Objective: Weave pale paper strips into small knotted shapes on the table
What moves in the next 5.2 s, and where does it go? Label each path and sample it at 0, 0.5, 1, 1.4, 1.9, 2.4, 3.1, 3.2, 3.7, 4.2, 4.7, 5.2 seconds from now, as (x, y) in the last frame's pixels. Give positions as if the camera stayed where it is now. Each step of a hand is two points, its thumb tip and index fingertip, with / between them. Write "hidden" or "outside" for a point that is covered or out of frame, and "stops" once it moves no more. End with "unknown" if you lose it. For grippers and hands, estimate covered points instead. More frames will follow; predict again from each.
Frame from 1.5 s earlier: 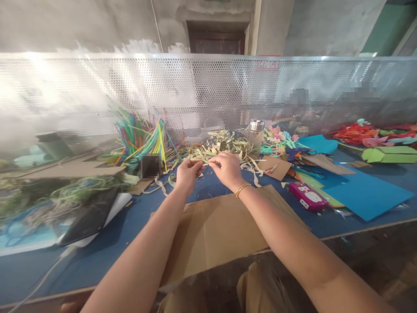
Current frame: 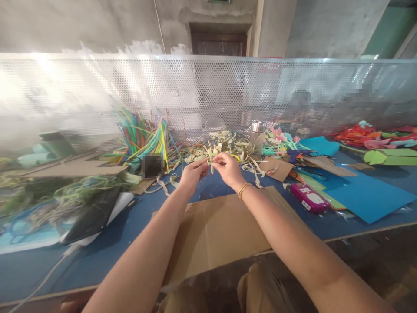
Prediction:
right hand: (213, 164)/(213, 162) (213, 166)/(211, 165) (213, 165)/(212, 166) (212, 165)/(211, 166) (210, 167)/(210, 166) (210, 166)/(209, 167) (212, 162)/(215, 166) (212, 162)/(215, 166) (213, 163)/(213, 167) (219, 156)/(219, 163) (214, 161)/(213, 161) (215, 163)/(213, 165)

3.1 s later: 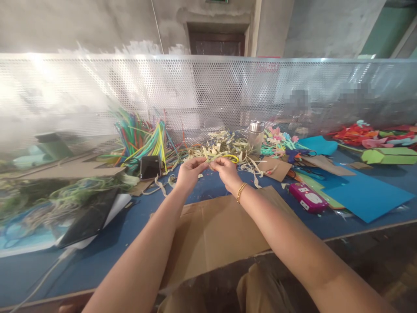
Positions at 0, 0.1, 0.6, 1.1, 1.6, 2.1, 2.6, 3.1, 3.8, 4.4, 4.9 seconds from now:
left hand: (210, 164)/(207, 161) (210, 164)/(207, 161) (211, 165)/(208, 160) (208, 164)/(206, 161) (205, 161)/(202, 162) (205, 162)/(203, 163) (212, 166)/(210, 167) (213, 168)/(210, 165) (213, 171)/(212, 165) stops
right hand: (210, 163)/(213, 167) (210, 163)/(213, 167) (211, 163)/(211, 167) (217, 157)/(217, 164) (213, 161)/(211, 161) (213, 164)/(211, 165) (211, 165)/(211, 167) (213, 165)/(212, 166) (213, 169)/(212, 170) stops

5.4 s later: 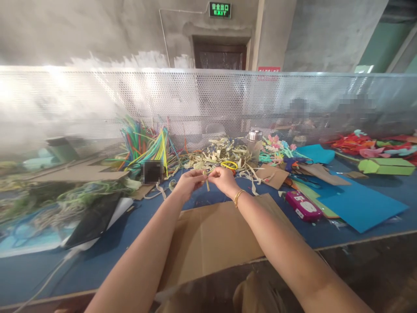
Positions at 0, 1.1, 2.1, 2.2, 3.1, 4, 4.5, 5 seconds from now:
right hand: (208, 179)/(209, 179) (207, 173)/(208, 177) (206, 176)/(211, 175) (207, 177)/(213, 172) (207, 176)/(216, 169) (208, 172)/(206, 171) (207, 175)/(207, 175) (208, 179)/(205, 176)

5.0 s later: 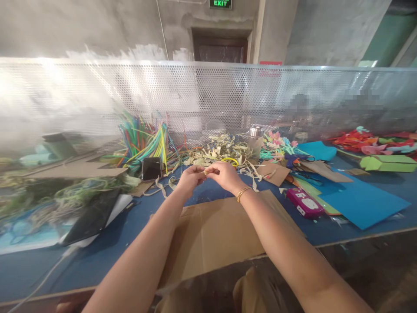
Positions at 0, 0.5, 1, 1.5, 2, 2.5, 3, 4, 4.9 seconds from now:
right hand: (208, 175)/(205, 173) (207, 169)/(207, 172) (210, 171)/(213, 176) (208, 169)/(208, 171) (209, 170)/(211, 172) (213, 171)/(215, 175) (210, 171)/(210, 172) (211, 169)/(210, 168) (212, 169)/(212, 169)

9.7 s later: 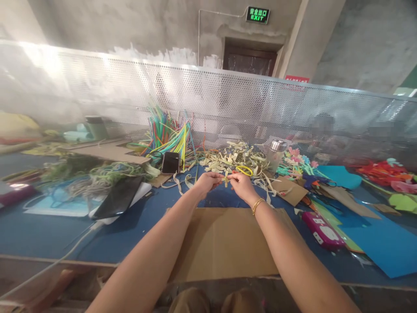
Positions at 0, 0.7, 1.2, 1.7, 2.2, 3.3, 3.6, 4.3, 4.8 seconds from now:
left hand: (225, 180)/(223, 178) (230, 180)/(225, 179) (229, 182)/(227, 182) (234, 188)/(232, 189) (225, 177)/(223, 175) (227, 179)/(223, 179) (226, 180)/(222, 180) (224, 176)/(220, 174) (225, 179)/(222, 177)

